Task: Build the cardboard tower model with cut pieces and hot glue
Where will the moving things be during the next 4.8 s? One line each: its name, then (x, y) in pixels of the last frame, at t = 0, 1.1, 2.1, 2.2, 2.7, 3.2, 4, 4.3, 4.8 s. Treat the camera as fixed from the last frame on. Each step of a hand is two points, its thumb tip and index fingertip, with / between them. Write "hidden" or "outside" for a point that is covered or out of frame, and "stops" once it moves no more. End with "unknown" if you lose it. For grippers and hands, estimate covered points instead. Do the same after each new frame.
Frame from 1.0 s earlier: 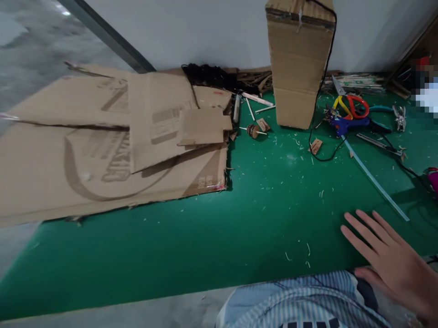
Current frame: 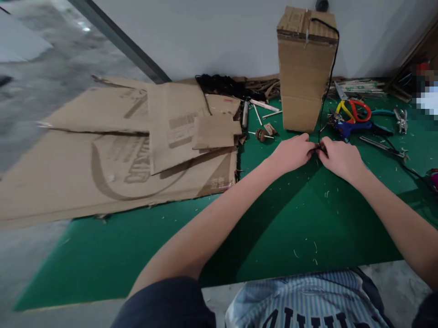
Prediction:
cardboard tower with black string: (305, 73) (303, 81) (315, 78) (314, 80) (279, 49) (272, 64) (281, 69) (267, 48) (260, 13)
small folded cardboard piece: (318, 149) (323, 133) (310, 155) (308, 155) (305, 163) (308, 160) stops
left hand: (309, 150)/(314, 148) (293, 108)/(295, 102) (289, 104)/(285, 82) (296, 110)/(297, 100) (275, 64)/(270, 67) (240, 56)/(229, 55) (270, 74)/(265, 77) (255, 52)/(253, 55) (232, 15)/(230, 16)
right hand: (320, 150)/(324, 148) (323, 143)/(320, 136) (314, 156)/(311, 154) (313, 157)/(311, 157) (308, 162)/(307, 162) (304, 163)/(302, 146) (317, 143)/(324, 119) (316, 144)/(315, 138) unknown

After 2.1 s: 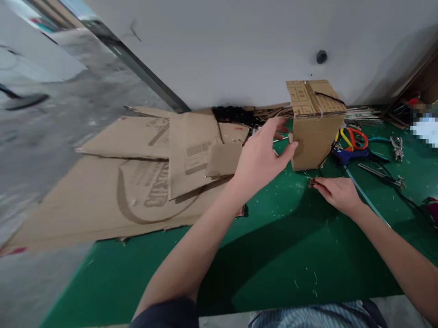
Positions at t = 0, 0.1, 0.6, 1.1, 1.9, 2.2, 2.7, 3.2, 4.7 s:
cardboard tower with black string: (315, 126) (315, 125) (286, 109) (280, 113) (287, 118) (277, 109) (273, 95) (284, 97) (313, 122)
small folded cardboard piece: (312, 183) (310, 183) (307, 190) (310, 189) (310, 189) (310, 189) (310, 189) (310, 189) (308, 198)
left hand: (293, 145)/(291, 127) (300, 148)/(300, 139) (282, 119)/(278, 118) (254, 109)/(245, 107) (278, 120)/(274, 123) (267, 112)/(266, 112) (252, 97)/(250, 96) (265, 105)/(267, 102) (294, 140)/(300, 131)
right hand: (316, 184)/(313, 181) (315, 185)/(313, 183) (310, 188)/(309, 187) (307, 190)/(304, 175) (319, 170)/(325, 148) (318, 172)/(317, 166) unknown

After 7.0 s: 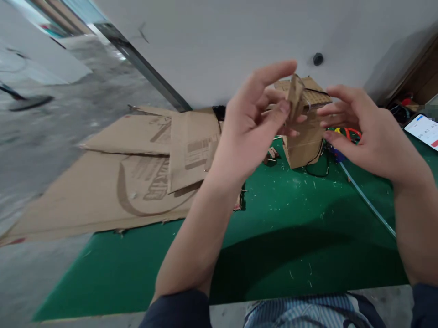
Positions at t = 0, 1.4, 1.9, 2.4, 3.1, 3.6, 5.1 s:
small folded cardboard piece: (295, 98) (276, 86) (276, 87) (265, 84) (276, 97) (280, 101) (280, 96)
blue hot glue gun: (337, 153) (341, 150) (361, 104) (359, 106) (322, 144) (322, 144) (318, 148)
left hand: (293, 102)/(297, 71) (271, 88)/(258, 68) (272, 89)/(267, 65) (249, 75)/(258, 76) (271, 93)/(270, 87) (276, 96)/(278, 94) (272, 90)/(278, 98)
right hand: (327, 133)/(318, 95) (351, 154)/(345, 147) (358, 121)/(364, 108) (331, 121)/(344, 121) (307, 145)/(319, 147) (307, 146)/(319, 145) (313, 146)/(328, 152)

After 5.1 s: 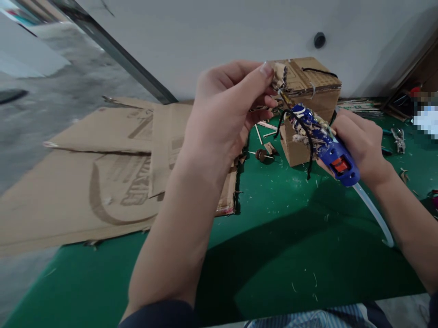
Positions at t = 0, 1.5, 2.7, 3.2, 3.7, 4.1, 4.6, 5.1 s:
small folded cardboard piece: (278, 77) (275, 76) (271, 74) (267, 73) (263, 59) (267, 54) (279, 64) (311, 53)
blue hot glue gun: (323, 142) (321, 142) (327, 136) (375, 103) (345, 133) (338, 141) (343, 142) (343, 142)
left hand: (268, 67)/(276, 76) (264, 63)/(268, 71) (269, 59)/(260, 70) (267, 63)/(262, 49) (263, 49)/(247, 34) (261, 41)/(245, 29) (285, 67)/(270, 45) (314, 58)/(312, 19)
right hand: (320, 139)/(338, 147) (324, 144)/(339, 147) (325, 136)/(326, 136) (353, 122)/(364, 107) unknown

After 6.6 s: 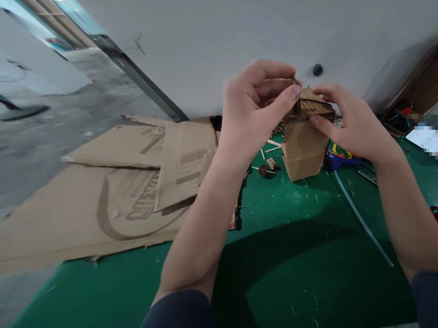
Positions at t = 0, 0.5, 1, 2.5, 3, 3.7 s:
left hand: (308, 91)/(298, 75) (306, 90)/(296, 76) (306, 90)/(292, 79) (304, 99)/(298, 83) stops
right hand: (311, 120)/(306, 98) (309, 120)/(306, 108) (308, 119)/(307, 112) (310, 120)/(305, 115) stops

